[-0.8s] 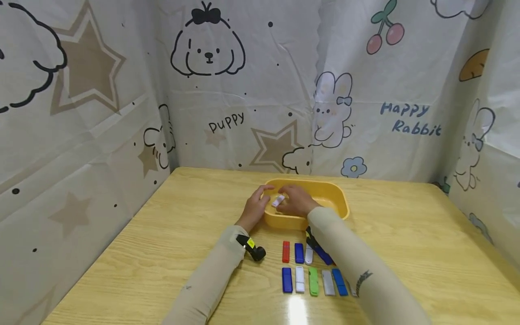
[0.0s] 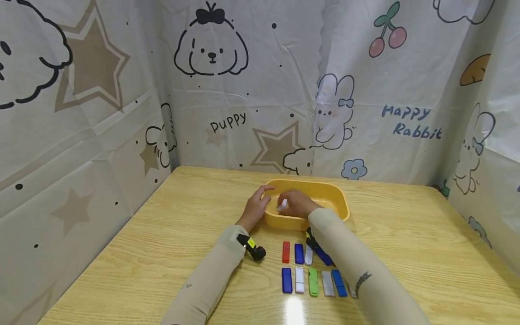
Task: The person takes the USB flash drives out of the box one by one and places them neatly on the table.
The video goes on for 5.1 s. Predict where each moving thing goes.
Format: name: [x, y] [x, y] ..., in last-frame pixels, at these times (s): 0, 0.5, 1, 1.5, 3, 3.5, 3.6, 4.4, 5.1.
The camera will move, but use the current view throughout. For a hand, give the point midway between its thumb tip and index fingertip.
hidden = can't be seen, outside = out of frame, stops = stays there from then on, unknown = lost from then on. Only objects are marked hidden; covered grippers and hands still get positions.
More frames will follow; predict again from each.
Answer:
white USB flash drive: [283, 206] [287, 205] [286, 206] [286, 201] [360, 264] [369, 286] stops
right hand: [272, 207] [276, 207] [277, 207] [275, 201] [345, 266] [354, 282] [355, 285] [356, 287] [353, 280]

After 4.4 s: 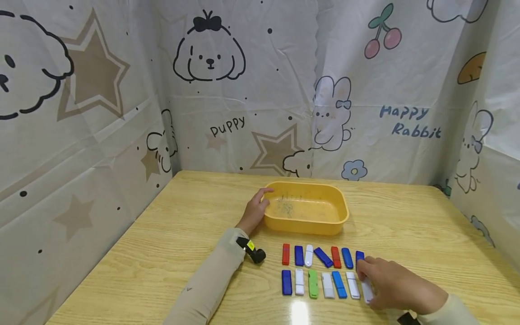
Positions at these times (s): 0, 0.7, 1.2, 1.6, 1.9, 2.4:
right hand: [356, 288] [352, 282] [333, 261] [316, 251] stops

